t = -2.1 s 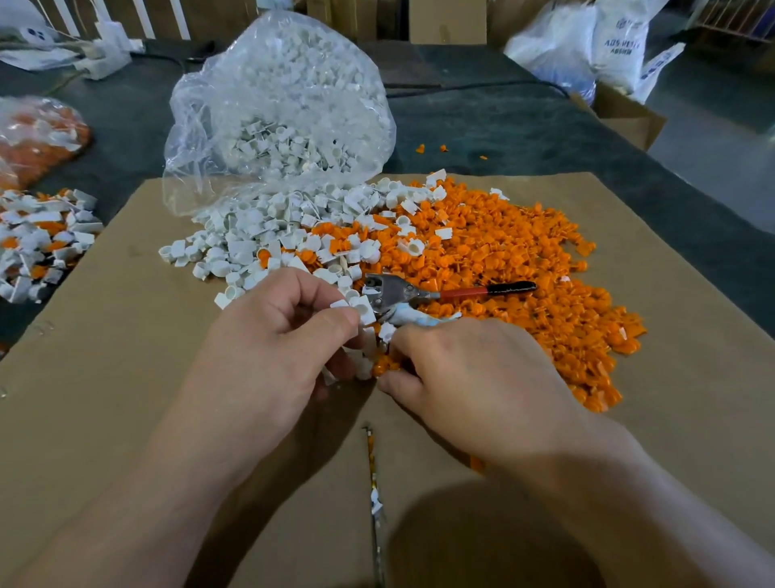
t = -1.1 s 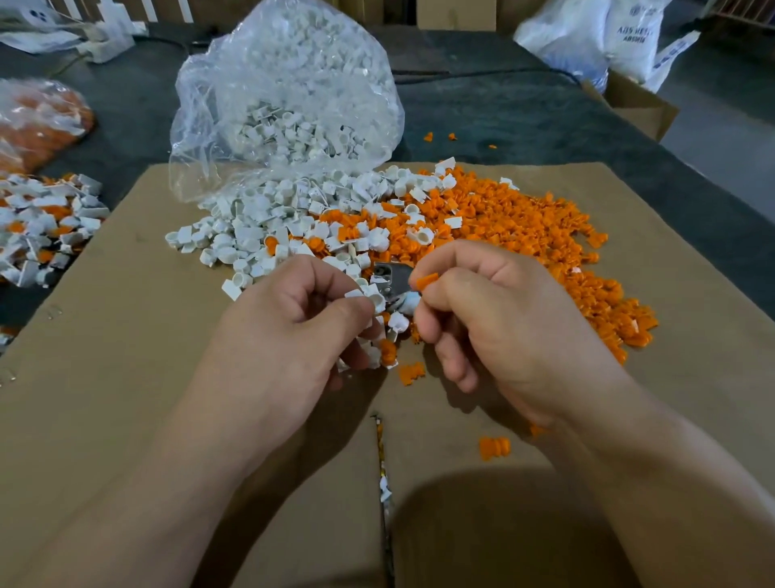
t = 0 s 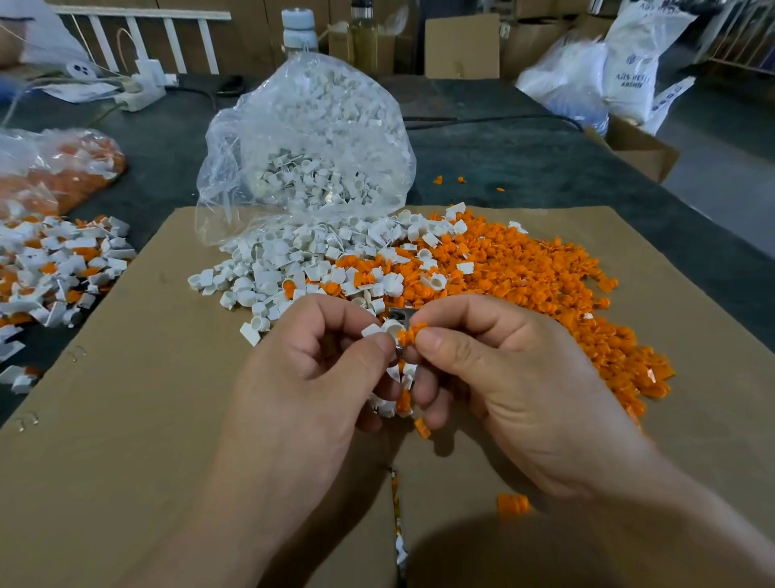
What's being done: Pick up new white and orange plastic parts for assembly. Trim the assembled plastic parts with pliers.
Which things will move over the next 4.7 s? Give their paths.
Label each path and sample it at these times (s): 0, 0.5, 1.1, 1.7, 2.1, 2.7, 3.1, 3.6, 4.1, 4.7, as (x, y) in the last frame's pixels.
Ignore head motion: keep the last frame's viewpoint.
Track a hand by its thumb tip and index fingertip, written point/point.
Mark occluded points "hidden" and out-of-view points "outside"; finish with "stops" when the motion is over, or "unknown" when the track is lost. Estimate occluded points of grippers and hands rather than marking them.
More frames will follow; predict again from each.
white plastic part: (385, 330) (390, 322) (393, 322) (393, 333) (387, 336) (402, 341) (405, 350) (381, 337) (356, 330) (343, 307)
orange plastic part: (412, 335) (430, 329) (424, 331) (412, 331) (403, 338) (422, 352) (424, 361) (384, 323) (355, 310) (339, 292)
red-handled pliers: (398, 316) (398, 316) (398, 316) (398, 316) (398, 316) (398, 316) (398, 316) (398, 316) (436, 340) (420, 318)
left hand: (383, 333)/(381, 332) (392, 345)/(387, 329) (395, 339)/(386, 330) (423, 343)/(400, 326) (398, 348)/(392, 341) (411, 359)/(405, 351) (420, 365)/(414, 361) (374, 335)/(378, 336) (357, 326)/(354, 323) (336, 308)/(331, 301)
right hand: (420, 339)/(403, 332) (431, 331)/(421, 350) (426, 325)/(418, 349) (420, 333)/(410, 334) (415, 341)/(396, 339) (432, 332)/(405, 339) (425, 337)/(398, 327) (466, 315)/(446, 271) (462, 370)/(458, 306) (458, 367)/(438, 316)

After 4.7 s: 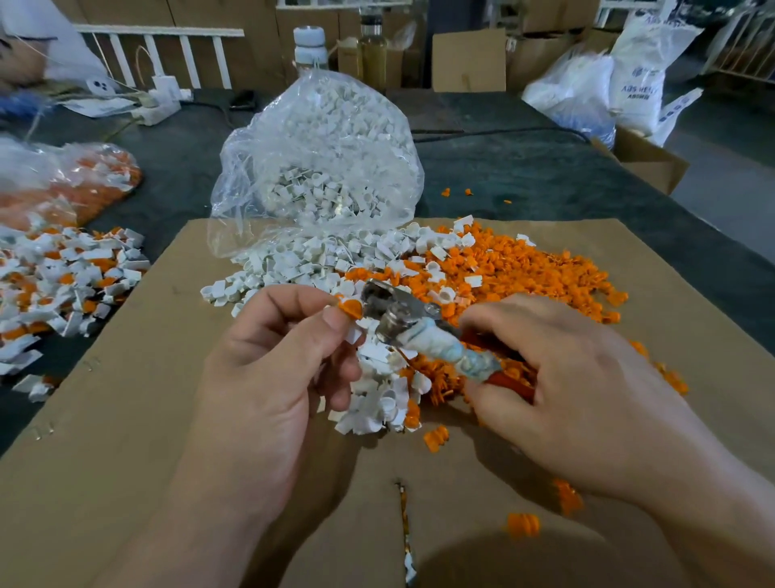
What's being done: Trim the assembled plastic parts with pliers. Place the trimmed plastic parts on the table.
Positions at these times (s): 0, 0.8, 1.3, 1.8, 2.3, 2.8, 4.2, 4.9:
white plastic part: (354, 323) (353, 322) (361, 322) (366, 326) (339, 321) (380, 358) (419, 377) (417, 377)
orange plastic part: (350, 308) (350, 304) (361, 310) (366, 314) (335, 302) (386, 359) hidden hidden
red-handled pliers: (430, 333) (422, 341) (422, 340) (427, 348) (420, 351) (428, 351) (424, 332) (424, 332)
left hand: (346, 324)/(342, 317) (339, 313)/(342, 313) (346, 321)/(353, 319) (346, 322)/(356, 320) (322, 314)/(327, 312) (372, 359)/(375, 365) (412, 356)/(418, 367) (409, 360)/(418, 370)
right hand: (468, 383)/(447, 331) (461, 398)/(430, 329) (457, 397)/(429, 335) (447, 387)/(449, 387) (438, 394)/(447, 380) (428, 384)/(451, 330) (425, 354)/(441, 407) (424, 359)/(435, 401)

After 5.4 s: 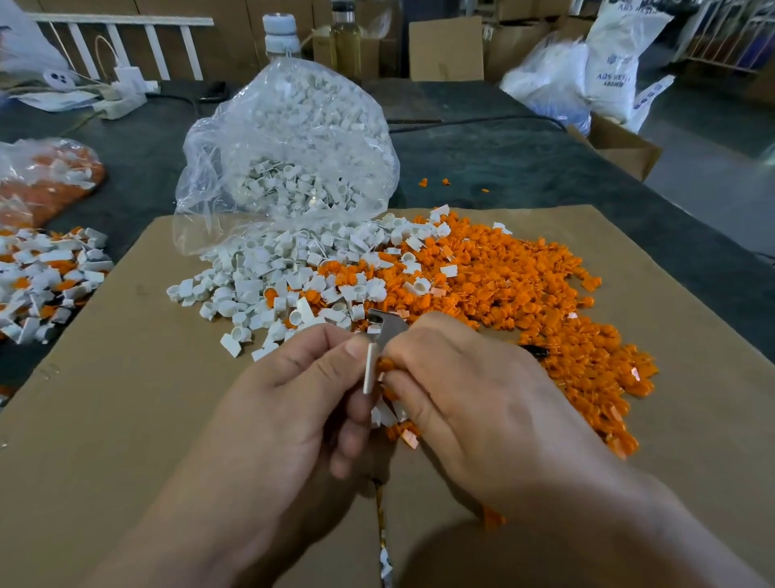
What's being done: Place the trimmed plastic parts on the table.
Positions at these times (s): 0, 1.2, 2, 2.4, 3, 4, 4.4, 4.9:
white plastic part: (369, 366) (388, 359) (381, 355) (376, 361) (380, 359) (388, 369) (386, 369) (413, 354)
orange plastic part: (384, 364) hidden hidden (394, 361) (400, 367) hidden hidden hidden
left hand: (391, 353)/(374, 387) (375, 351)/(386, 331) (386, 390)/(400, 351) (381, 387)/(393, 353) (390, 395)/(405, 379) (418, 399)/(421, 357) (412, 395)/(409, 349) (297, 310)/(294, 308)
right hand: (385, 371)/(389, 382) (394, 347)/(400, 385) (399, 350)/(392, 379) (389, 370)/(399, 382) (390, 369)/(405, 393) (394, 361)/(403, 403) (396, 360)/(400, 401) (422, 346)/(432, 373)

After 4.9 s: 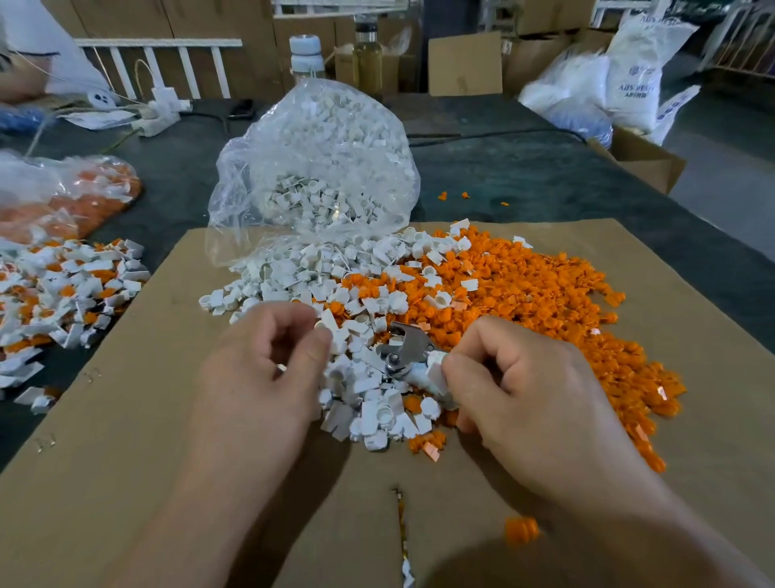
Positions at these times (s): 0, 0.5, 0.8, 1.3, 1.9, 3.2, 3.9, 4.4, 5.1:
white plastic part: (436, 367) (447, 367) (431, 373) (417, 362) (401, 359) (410, 361) (414, 372) (409, 382) (407, 371)
left hand: (324, 322)/(320, 320) (348, 338)/(363, 341) (414, 391)/(426, 362) (415, 395)/(423, 344) (415, 383)/(414, 342) (438, 408)/(426, 345) (435, 401)/(427, 340) (423, 410)/(426, 362) (419, 386)/(431, 363)
right hand: (446, 360)/(454, 387) (455, 358)/(452, 371) (444, 353)/(441, 370) (434, 356)/(429, 375) (419, 375)/(402, 337) (432, 356)/(426, 367) (426, 362)/(431, 404) (418, 378)/(441, 426) (417, 360)/(421, 407)

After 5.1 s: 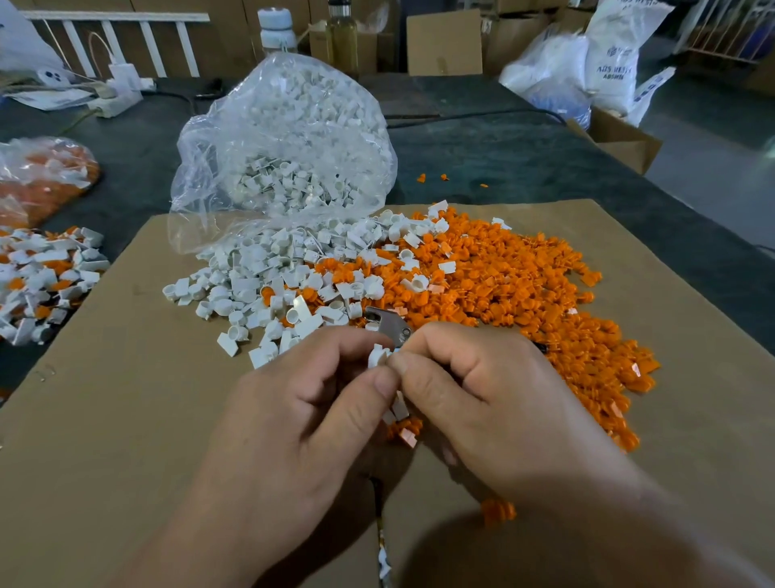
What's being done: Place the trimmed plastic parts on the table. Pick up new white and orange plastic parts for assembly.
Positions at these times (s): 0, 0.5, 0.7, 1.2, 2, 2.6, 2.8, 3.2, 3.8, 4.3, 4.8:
white plastic part: (379, 356) (381, 355) (377, 353) (382, 356) (141, 264) (156, 140) stops
orange plastic part: hidden hidden hidden (396, 358) (80, 248) hidden hidden hidden hidden hidden hidden
white plastic part: hidden hidden hidden hidden hidden hidden hidden hidden hidden (349, 362) (369, 351)
left hand: (389, 372)/(403, 348) (390, 361)/(403, 358) (394, 365)/(400, 340) (402, 363)/(399, 360) (251, 295)/(245, 282) (373, 405)/(292, 354) (379, 400)/(307, 364) (398, 456)/(328, 387) (370, 396)/(355, 393) (361, 363)/(351, 363) (364, 365)/(392, 329)
right hand: (388, 345)/(394, 393) (384, 362)/(395, 398) (382, 359)/(388, 388) (390, 374)/(394, 382) (391, 382)/(409, 392) (396, 381)/(405, 381) (391, 394)/(406, 377) (444, 492)/(477, 485) (409, 379)/(406, 393) (418, 339)/(397, 326) (426, 338)/(396, 331)

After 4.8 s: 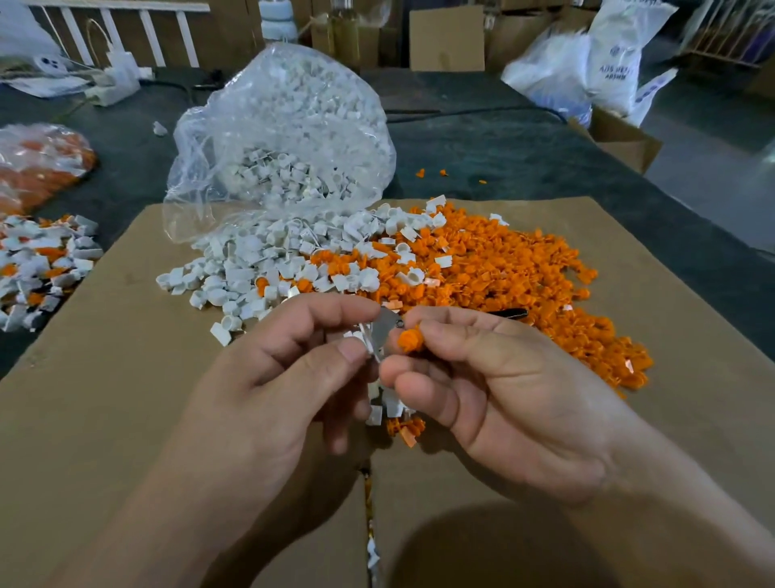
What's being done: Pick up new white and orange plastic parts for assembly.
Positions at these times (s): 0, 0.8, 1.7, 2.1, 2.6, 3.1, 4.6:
white plastic part: (361, 339) (380, 347) (369, 351) (370, 339) (373, 341) (372, 351) (379, 343)
orange plastic part: (411, 339) (416, 330) (393, 340) (407, 328) (389, 352) (389, 351) (397, 347)
left hand: (355, 353)/(385, 318) (386, 367)/(375, 342) (387, 367)/(376, 336) (375, 357)/(363, 288) (384, 370)/(369, 270) (396, 389)/(385, 317) (381, 360)/(394, 303)
right hand: (418, 328)/(389, 321) (417, 327)/(394, 310) (411, 340)/(394, 323) (425, 328)/(411, 313) (400, 341)/(380, 327) (402, 345)/(386, 321) (394, 352)/(400, 363)

